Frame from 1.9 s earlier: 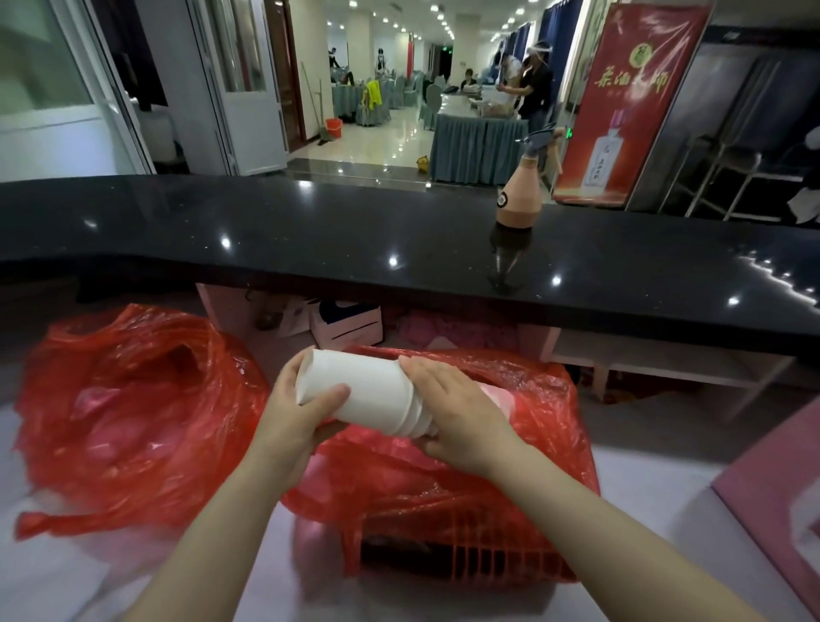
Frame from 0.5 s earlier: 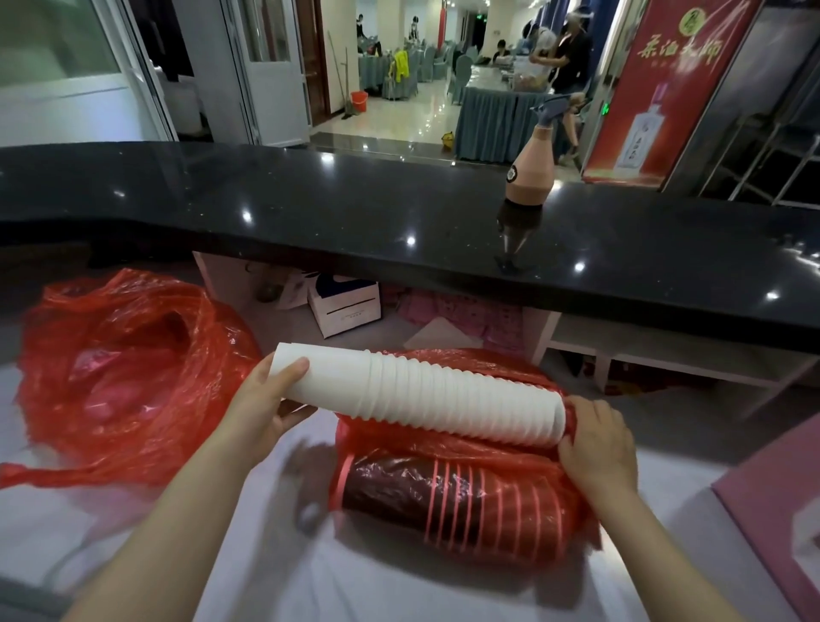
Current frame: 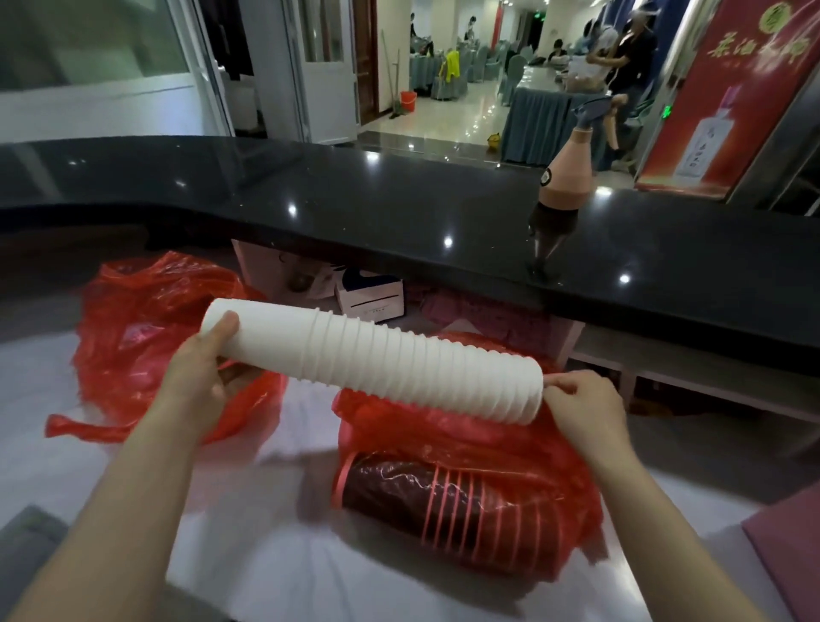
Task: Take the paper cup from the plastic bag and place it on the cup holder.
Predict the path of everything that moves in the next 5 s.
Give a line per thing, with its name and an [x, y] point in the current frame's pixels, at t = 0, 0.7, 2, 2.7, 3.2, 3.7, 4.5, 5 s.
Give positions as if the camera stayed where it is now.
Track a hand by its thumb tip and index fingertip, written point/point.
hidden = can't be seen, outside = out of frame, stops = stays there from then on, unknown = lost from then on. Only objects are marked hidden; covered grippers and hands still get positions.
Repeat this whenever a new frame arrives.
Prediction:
long stack of white paper cups: [374, 362] outside hidden hidden hidden hidden hidden hidden
left hand: [232, 314]/[228, 320] outside unknown
right hand: [551, 394]/[527, 390] [265, 421]/[253, 379] unknown

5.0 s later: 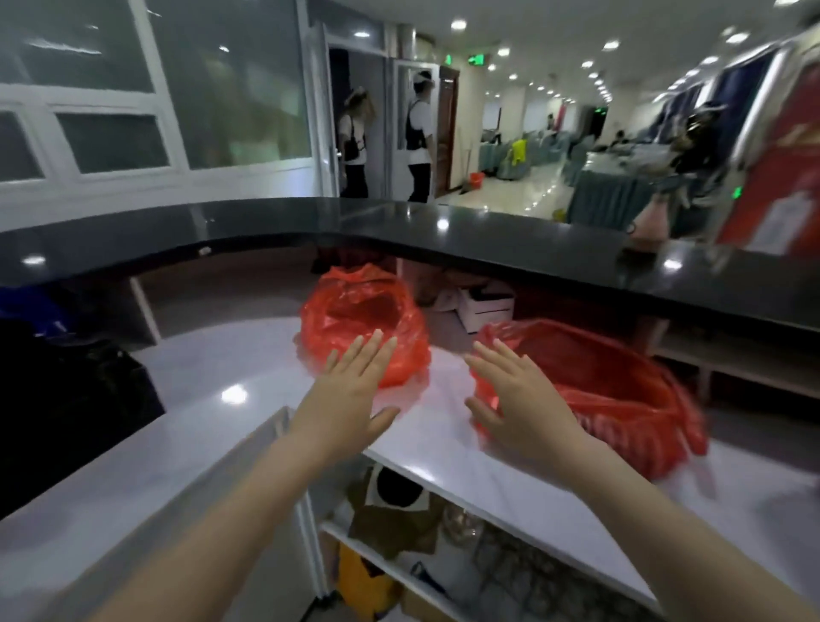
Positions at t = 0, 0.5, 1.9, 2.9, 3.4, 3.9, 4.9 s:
red plastic bag: [602, 391] [602, 391] [571, 353] [579, 395] [550, 398] [574, 375] [574, 375]
stack of black ribbed cups: hidden [541, 420] [541, 420] [558, 399] [564, 390] [555, 347] [406, 291]
stack of brown ribbed cups: hidden hidden [628, 405] [632, 434] [634, 438] [629, 392] [490, 320]
left hand: [401, 400]/[393, 329] [500, 422]/[526, 363] [509, 370]/[515, 370] [496, 405]/[507, 376] [494, 393]/[491, 365] [527, 346]/[524, 323] [424, 307]/[418, 299]
right hand: [464, 394]/[461, 348] [577, 438]/[577, 368] [647, 409]/[643, 389] [629, 455]/[629, 416] [626, 463]/[628, 417] [619, 418]/[629, 372] [483, 351]/[498, 307]

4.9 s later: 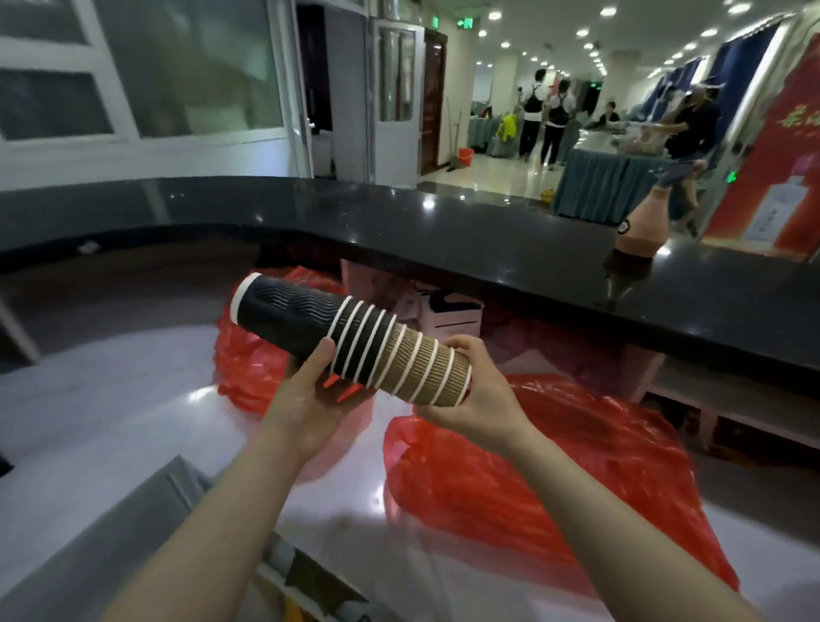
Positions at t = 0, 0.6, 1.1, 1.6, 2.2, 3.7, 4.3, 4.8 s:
stack of black ribbed cups: [311, 326] outside hidden hidden hidden hidden hidden hidden
stack of brown ribbed cups: [427, 369] [211, 555] outside hidden hidden hidden hidden hidden
left hand: [336, 349]/[338, 329] outside unknown
right hand: [418, 411]/[442, 347] [234, 615]/[229, 506] outside unknown

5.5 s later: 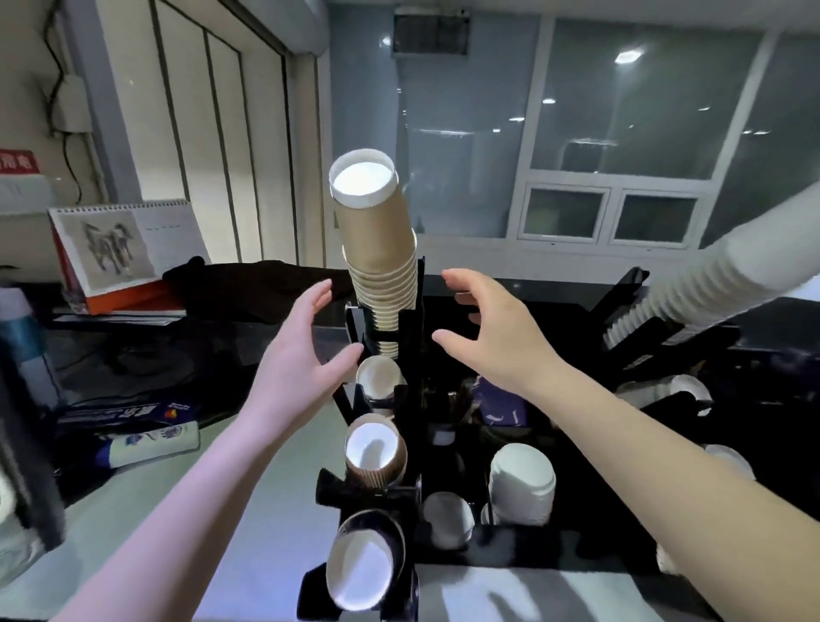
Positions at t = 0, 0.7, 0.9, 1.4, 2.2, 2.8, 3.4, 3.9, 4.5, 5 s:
stack of smooth tan cups: [374, 231] [383, 232] [393, 233] [409, 224] [377, 240] [398, 334] [394, 363] [401, 372] stops
short stack of smooth tan cups: hidden hidden hidden hidden hidden [362, 258] [362, 258] [372, 265] [373, 266] [384, 226]
left hand: [360, 344]/[331, 277] [365, 271]/[361, 229] [370, 293]/[356, 227] [372, 312]/[362, 237] [362, 333]/[360, 259] [354, 382]/[342, 308] [349, 380]/[340, 316] [361, 337]/[349, 270] [380, 320]/[366, 261] [368, 312]/[361, 254]
right hand: [434, 333]/[440, 272] [364, 297]/[384, 222] [359, 290]/[387, 234] [363, 276]/[384, 236] [346, 320]/[369, 229] [363, 349]/[385, 267] [355, 376]/[366, 318] [382, 295]/[408, 257] [363, 306]/[387, 250] [369, 272]/[397, 220]

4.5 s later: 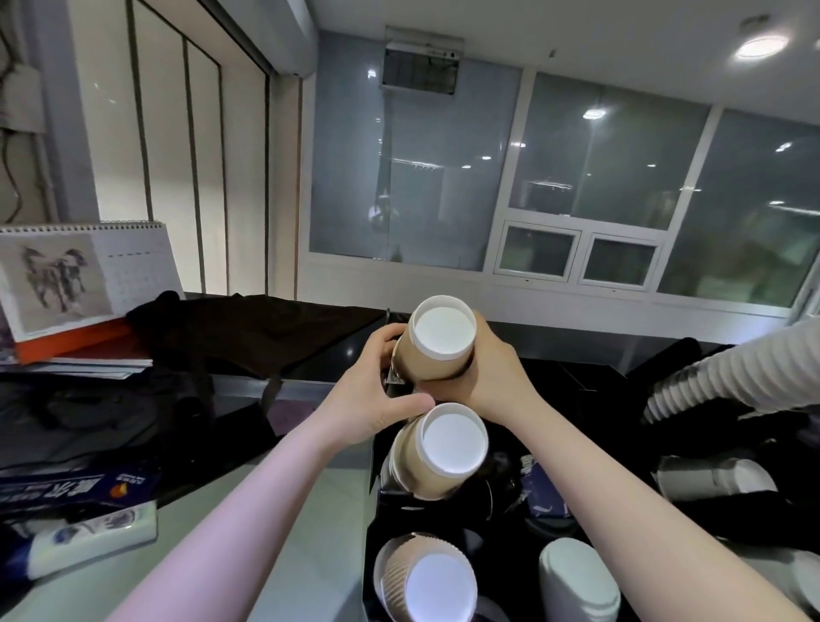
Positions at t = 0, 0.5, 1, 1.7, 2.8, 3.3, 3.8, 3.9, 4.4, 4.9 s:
stack of smooth tan cups: [438, 450] [438, 450] [438, 450] [438, 450] [424, 474] [433, 445] stops
short stack of smooth tan cups: [436, 340] [464, 296] [458, 435] [437, 446] [459, 405] [446, 306] [431, 343] stops
left hand: [434, 403]/[414, 326] [424, 397]/[406, 317] [404, 476]/[404, 380] [391, 516]/[401, 431] [410, 458]/[416, 410] [382, 370]/[374, 318] [366, 387]/[370, 345] [369, 395]/[379, 354] [518, 428]/[517, 343] [763, 522]/[770, 412]
right hand: [412, 385]/[439, 313] [437, 351]/[462, 282] [437, 485]/[453, 389] [421, 484]/[444, 396] [426, 472]/[438, 391] [422, 350]/[465, 285] [421, 389]/[452, 343] [437, 391]/[462, 350] [587, 438]/[586, 397] outside

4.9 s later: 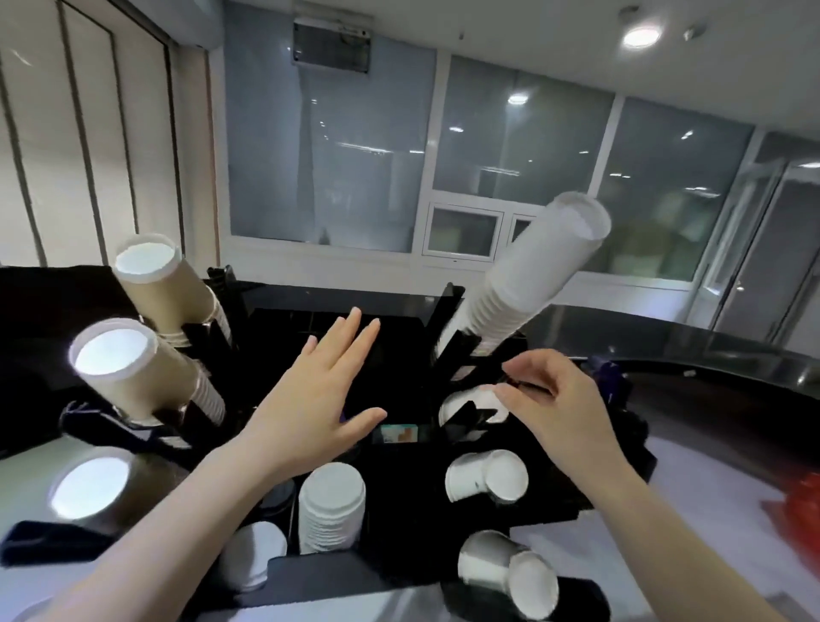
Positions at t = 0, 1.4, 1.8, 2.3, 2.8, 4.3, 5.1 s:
long stack of white paper cups: [523, 276] [553, 257] [509, 292] [502, 298] [502, 298] [506, 292] [541, 267]
short stack of white paper cups: hidden [583, 224] [666, 251] [566, 364] [535, 357] [486, 389] [486, 389]
left hand: [385, 409]/[373, 315] [524, 322]/[506, 262] [517, 322]/[492, 271] [492, 368]/[507, 372] [446, 383]/[448, 361] [494, 344]/[467, 293] [493, 345]/[466, 286]
right hand: [494, 390]/[503, 367] [517, 259]/[564, 249] [572, 273]/[642, 253] [573, 365]/[598, 341] [543, 349]/[592, 320] [490, 326]/[507, 301] [499, 298]/[534, 273]

